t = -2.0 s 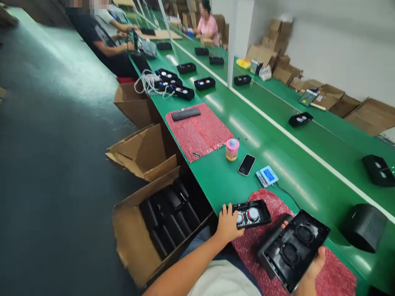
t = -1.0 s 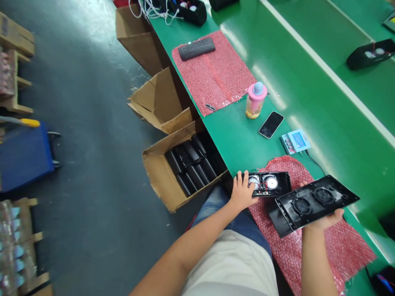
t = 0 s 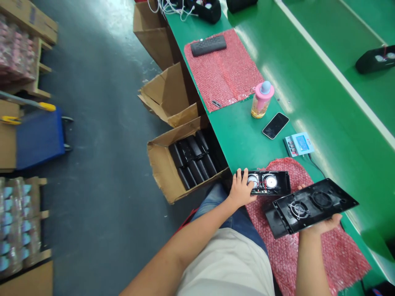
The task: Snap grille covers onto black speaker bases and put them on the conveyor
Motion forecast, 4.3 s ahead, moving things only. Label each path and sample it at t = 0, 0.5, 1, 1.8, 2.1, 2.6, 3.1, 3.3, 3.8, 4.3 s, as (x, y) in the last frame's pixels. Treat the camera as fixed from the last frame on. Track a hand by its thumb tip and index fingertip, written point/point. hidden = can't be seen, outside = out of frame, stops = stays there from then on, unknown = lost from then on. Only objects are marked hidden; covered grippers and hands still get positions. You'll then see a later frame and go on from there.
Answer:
black speaker base with drivers: (267, 183) (266, 183) (266, 183) (265, 182) (259, 183) (262, 188) stops
black speaker grille cover: (314, 205) (314, 205) (314, 205) (317, 202) (280, 180) (262, 181) stops
left hand: (254, 195)/(251, 185) (255, 195)/(251, 184) (255, 195)/(251, 184) (256, 196)/(252, 183) (245, 198)/(242, 171) (242, 200)/(237, 170) (241, 200)/(237, 170) (241, 199)/(237, 169) (241, 198)/(237, 170) (259, 200)/(264, 173)
right hand: (339, 213)/(320, 187) (340, 213)/(319, 187) (339, 213)/(321, 188) (343, 213)/(327, 185) (276, 199)/(285, 169) (259, 192)/(249, 173) (260, 192)/(250, 174) (258, 192)/(249, 173) (258, 193)/(249, 174) (267, 179)/(266, 166)

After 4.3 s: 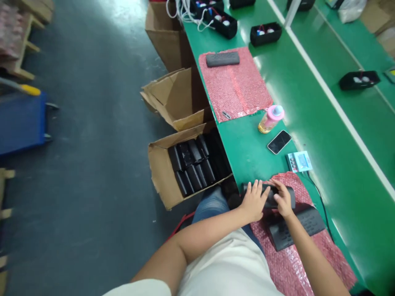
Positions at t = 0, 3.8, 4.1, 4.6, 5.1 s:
black speaker base with drivers: (268, 202) (346, 168) (338, 166) (353, 187) (353, 187)
black speaker grille cover: (269, 195) (368, 168) (354, 168) (364, 185) (364, 185)
black speaker base with drivers: (295, 216) outside outside outside outside
black speaker grille cover: (298, 229) (367, 292) outside outside outside
left hand: (264, 214)/(270, 188) (364, 179)/(363, 153) (349, 179)/(361, 158) outside/(370, 239) outside/(359, 272)
right hand: (275, 195)/(273, 182) outside unknown

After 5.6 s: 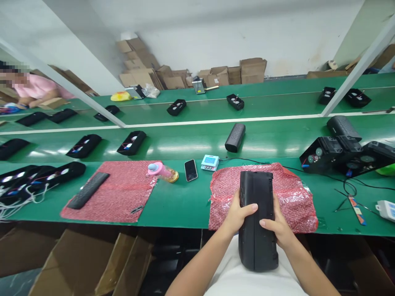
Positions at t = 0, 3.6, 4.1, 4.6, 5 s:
black speaker base with drivers: (264, 220) hidden hidden (334, 180) (292, 183)
black speaker grille cover: (248, 220) hidden hidden (211, 205) (184, 221)

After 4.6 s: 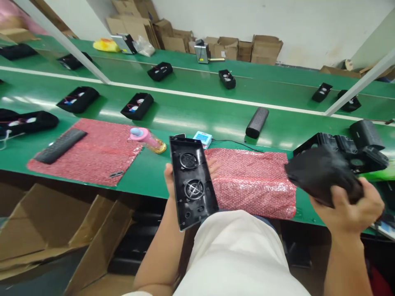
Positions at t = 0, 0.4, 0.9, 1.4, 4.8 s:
black speaker base with drivers: (323, 175) (280, 174) (272, 183) (277, 180) hidden
black speaker grille cover: (193, 180) (160, 192) (150, 192) (153, 181) (184, 183)
left hand: (167, 164)/(207, 154) (128, 180)/(172, 163) (113, 184)/(159, 166) (124, 168)/(166, 158) (186, 174)/(198, 172)
right hand: (303, 192)/(320, 176) (272, 177)/(287, 160) (265, 185)/(278, 170) (263, 181)/(281, 169) unknown

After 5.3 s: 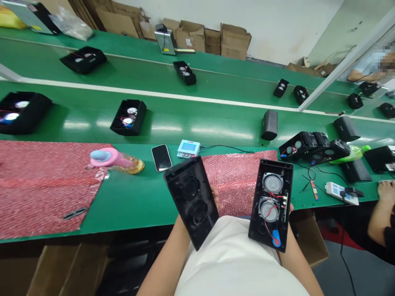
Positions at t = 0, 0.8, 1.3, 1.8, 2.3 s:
black speaker grille cover: (192, 201) (243, 201) stops
left hand: (203, 187)/(216, 194) (249, 203)/(241, 175) (245, 203)/(236, 174) (247, 203)/(236, 173) (245, 205)/(234, 175)

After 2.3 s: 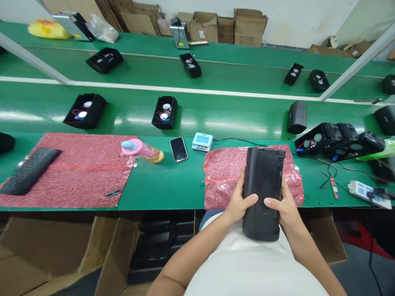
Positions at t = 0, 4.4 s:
black speaker base with drivers: (269, 194) (263, 187)
left hand: (257, 196)/(246, 167) (240, 177)/(239, 160)

